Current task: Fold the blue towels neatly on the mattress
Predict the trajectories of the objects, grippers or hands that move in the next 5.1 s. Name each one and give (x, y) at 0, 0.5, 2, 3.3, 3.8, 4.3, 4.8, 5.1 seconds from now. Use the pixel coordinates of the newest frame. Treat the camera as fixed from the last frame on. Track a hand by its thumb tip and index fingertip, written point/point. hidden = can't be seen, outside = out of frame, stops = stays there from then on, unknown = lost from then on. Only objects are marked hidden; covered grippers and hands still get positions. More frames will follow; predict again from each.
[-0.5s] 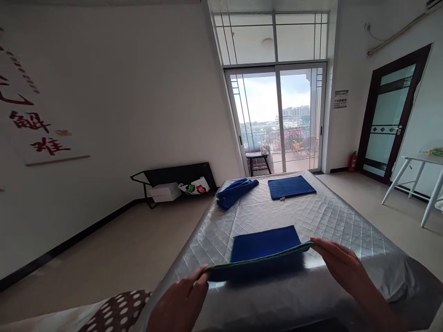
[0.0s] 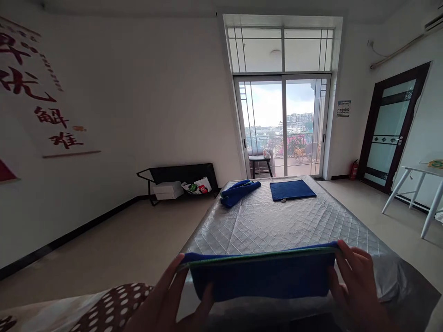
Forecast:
blue towel with green trim: (262, 275) (268, 289) (268, 239) stops
right hand: (329, 263)/(325, 251) (319, 264)/(334, 239) (281, 210)/(284, 207) (279, 211)/(281, 206) (280, 211)/(282, 206) (280, 216)/(283, 210) stops

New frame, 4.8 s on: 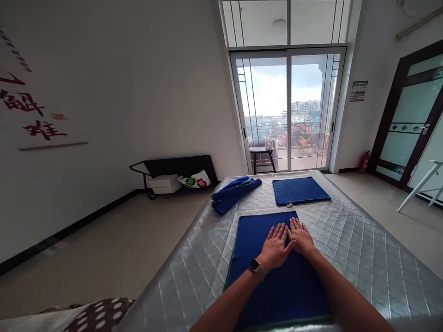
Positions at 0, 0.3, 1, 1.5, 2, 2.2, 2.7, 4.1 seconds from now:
left hand: (288, 239)/(287, 227) (275, 239)/(269, 227) (249, 240)/(241, 230) (270, 241)/(261, 230) (277, 258)/(270, 243) (250, 263)/(243, 248) (245, 265)/(236, 249) (245, 286)/(236, 264)
right hand: (286, 230)/(288, 219) (285, 229)/(288, 219) (291, 242)/(293, 229) (294, 250)/(297, 235) (294, 250)/(296, 236) (294, 250)/(296, 236) (298, 271)/(298, 251) (295, 282)/(298, 258)

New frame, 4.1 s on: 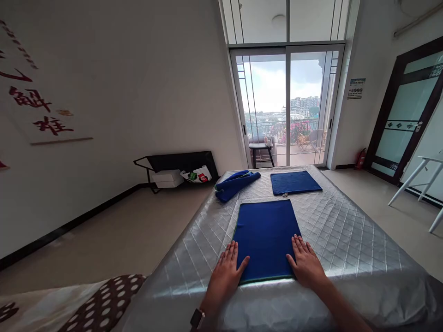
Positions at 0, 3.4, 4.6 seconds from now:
blue towel with green trim: (267, 236) (299, 252) (304, 195)
left hand: (245, 257)/(238, 241) (233, 276)/(249, 257) (260, 170)/(261, 173)

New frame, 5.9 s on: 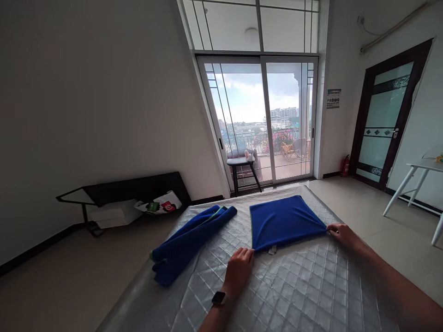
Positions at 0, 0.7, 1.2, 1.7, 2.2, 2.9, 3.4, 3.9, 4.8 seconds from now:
blue towel with green trim: (196, 236) (196, 236) (196, 236) (196, 236) (194, 232) (196, 225) outside outside outside
left hand: (250, 251)/(254, 253) (273, 228)/(272, 222) (262, 233)/(254, 227) (176, 318)/(181, 297) (181, 317)/(186, 296) (180, 314)/(186, 295) (172, 320)/(181, 303) outside outside
right hand: (327, 228)/(324, 230) (308, 219)/(303, 214) (303, 222)/(302, 215) (297, 221)/(296, 221) (181, 248)/(174, 238) (203, 209)/(212, 202) outside outside outside

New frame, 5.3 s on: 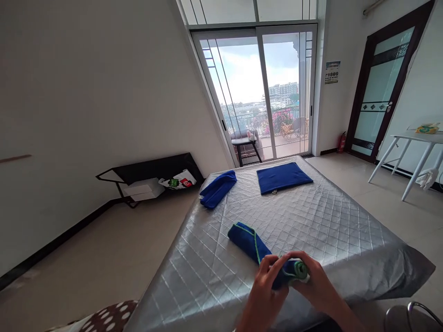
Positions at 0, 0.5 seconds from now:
left hand: (282, 281)/(289, 255) (277, 276)/(279, 266)
right hand: (289, 277)/(284, 258) (279, 276)/(278, 269)

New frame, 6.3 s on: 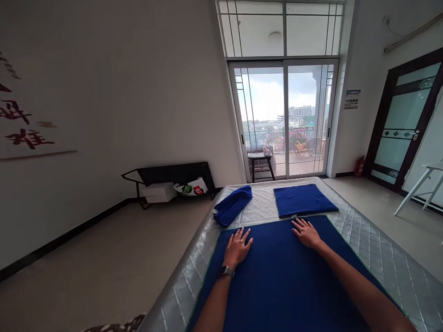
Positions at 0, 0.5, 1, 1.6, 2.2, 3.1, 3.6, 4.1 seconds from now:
right hand: (292, 228)/(291, 221) (315, 221)/(315, 214) (315, 221)/(315, 214) (315, 221)/(315, 213) (316, 224)/(316, 216) (315, 224)/(315, 215) (317, 223)/(316, 215) (324, 235)/(325, 225)

